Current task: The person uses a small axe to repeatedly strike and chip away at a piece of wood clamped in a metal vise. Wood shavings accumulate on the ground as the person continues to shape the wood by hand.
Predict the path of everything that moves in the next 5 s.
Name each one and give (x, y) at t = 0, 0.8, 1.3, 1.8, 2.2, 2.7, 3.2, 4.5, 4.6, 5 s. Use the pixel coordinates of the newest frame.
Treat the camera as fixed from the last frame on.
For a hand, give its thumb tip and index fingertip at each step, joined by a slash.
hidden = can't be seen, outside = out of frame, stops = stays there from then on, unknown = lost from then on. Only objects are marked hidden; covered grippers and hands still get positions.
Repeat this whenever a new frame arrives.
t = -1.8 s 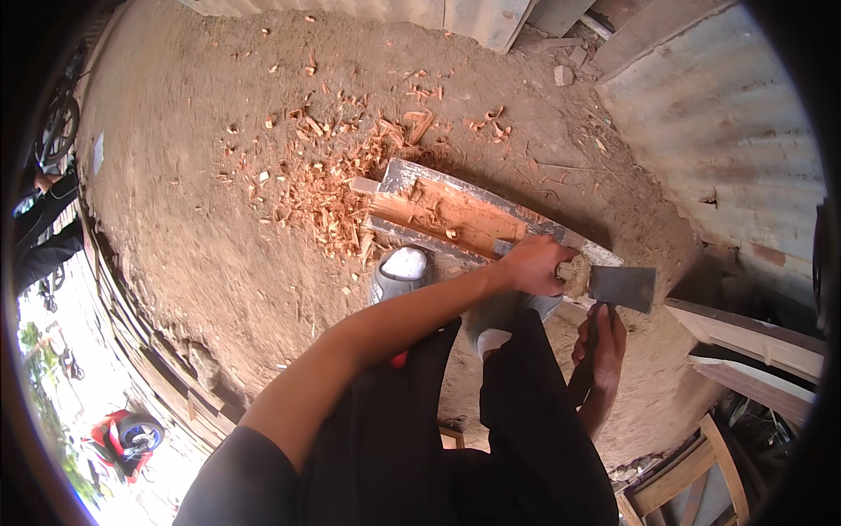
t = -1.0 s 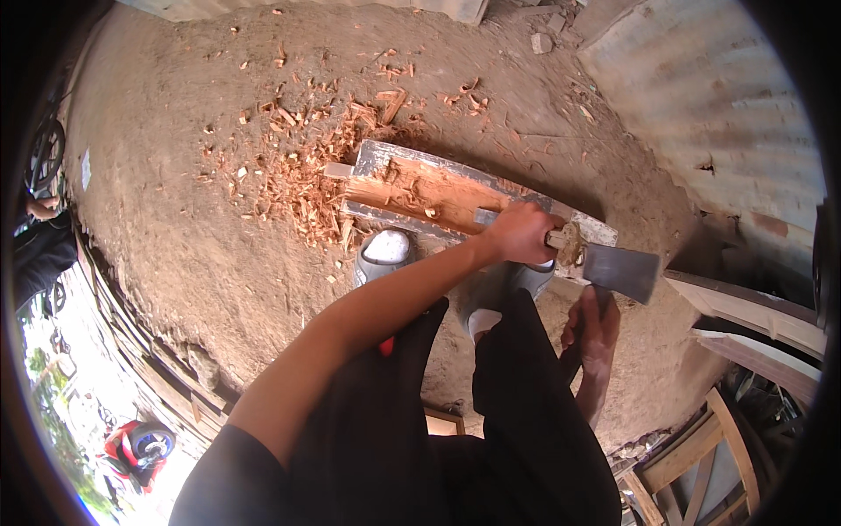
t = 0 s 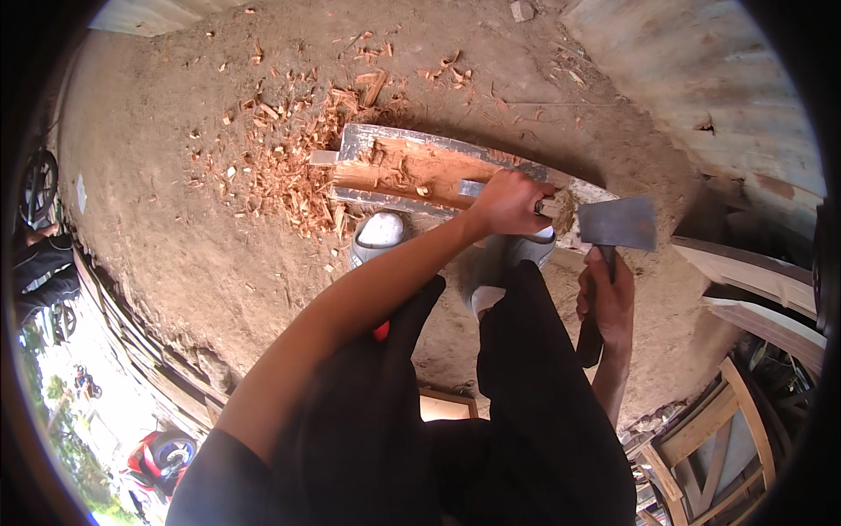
small axe with dark handle: (610, 234) (592, 228) (587, 231) (613, 235) (588, 221) (585, 217) (610, 223) (595, 214) (594, 219) (562, 223)
chisel with frayed wooden handle: (539, 206) (531, 207) (524, 203) (524, 198) (519, 198) (516, 199) (520, 198) (513, 199) (516, 196) (420, 187)
left hand: (541, 219)/(541, 202) (537, 222)/(533, 203) (532, 219)/(527, 202) (531, 209)/(523, 195) (527, 211)/(520, 196) (524, 210)/(520, 196) (528, 211)/(527, 193) (522, 209)/(520, 194) (522, 207)/(520, 191) (438, 190)/(435, 171)
right hand: (593, 248)/(588, 264) (582, 241)/(574, 259) (580, 245)/(572, 261) (589, 239)/(582, 257) (572, 236)/(570, 257) (566, 228)/(560, 248) (590, 229)/(580, 243) (588, 225)/(575, 245) (582, 222)/(565, 241) (554, 235)/(545, 254)

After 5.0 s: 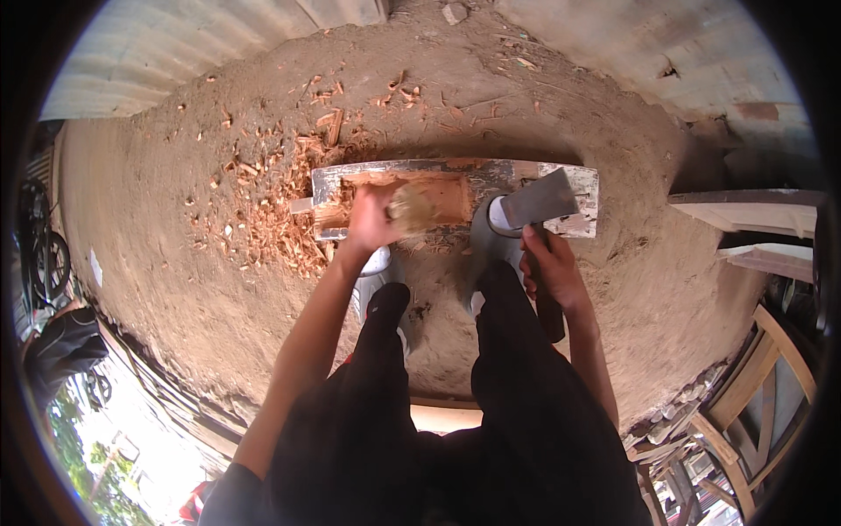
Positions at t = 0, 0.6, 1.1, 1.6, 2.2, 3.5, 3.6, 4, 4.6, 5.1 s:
small axe with dark handle: (536, 212) (493, 201) (552, 202) (599, 211) (595, 205) (583, 199) (570, 200) (593, 192) (589, 195) (569, 194)
chisel with frayed wooden handle: (397, 210) (367, 191) (494, 210) (521, 198) (520, 188) (507, 186) stops
left hand: (413, 209)/(408, 191) (385, 167)/(391, 187) (526, 222)/(515, 204) (522, 206)/(524, 189) (524, 198)/(521, 183) (511, 195)/(509, 183) (510, 197)/(507, 185) (508, 197)/(503, 185) (510, 198)/(506, 186) (515, 195)/(513, 184)
right hand: (529, 226)/(527, 247) (483, 228)/(487, 234) (523, 240)/(530, 240) (578, 232)/(573, 236) (575, 218)/(572, 235) (559, 217)/(558, 229) (558, 224)/(562, 240) (577, 215)/(572, 227) (574, 215)/(574, 234) (558, 216)/(559, 234)

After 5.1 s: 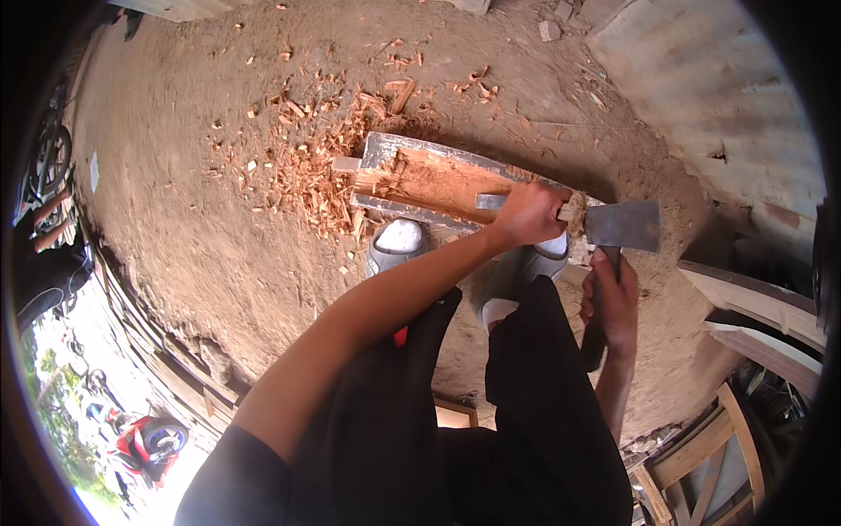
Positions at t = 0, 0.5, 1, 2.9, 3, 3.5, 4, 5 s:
small axe with dark handle: (614, 235) (644, 238) (625, 231) (624, 239) (647, 247) (610, 241) (617, 257) (626, 260)
chisel with frayed wooden handle: (553, 210) (555, 208) (552, 206) (553, 216) (557, 213) (540, 209) (557, 233) (551, 222)
left hand: (558, 219)/(559, 208) (560, 217)/(561, 205) (557, 217)/(557, 204) (554, 223)/(557, 210) (556, 222)/(559, 207) (547, 218)/(547, 206) (559, 242)/(566, 223) (556, 235)/(557, 218)
right hand: (600, 252)/(594, 268) (627, 245)/(614, 256) (618, 242)/(609, 259) (617, 252)/(609, 271) (616, 247)/(607, 264) (598, 256)/(593, 272) (611, 271)/(597, 282) (612, 271)/(602, 283)

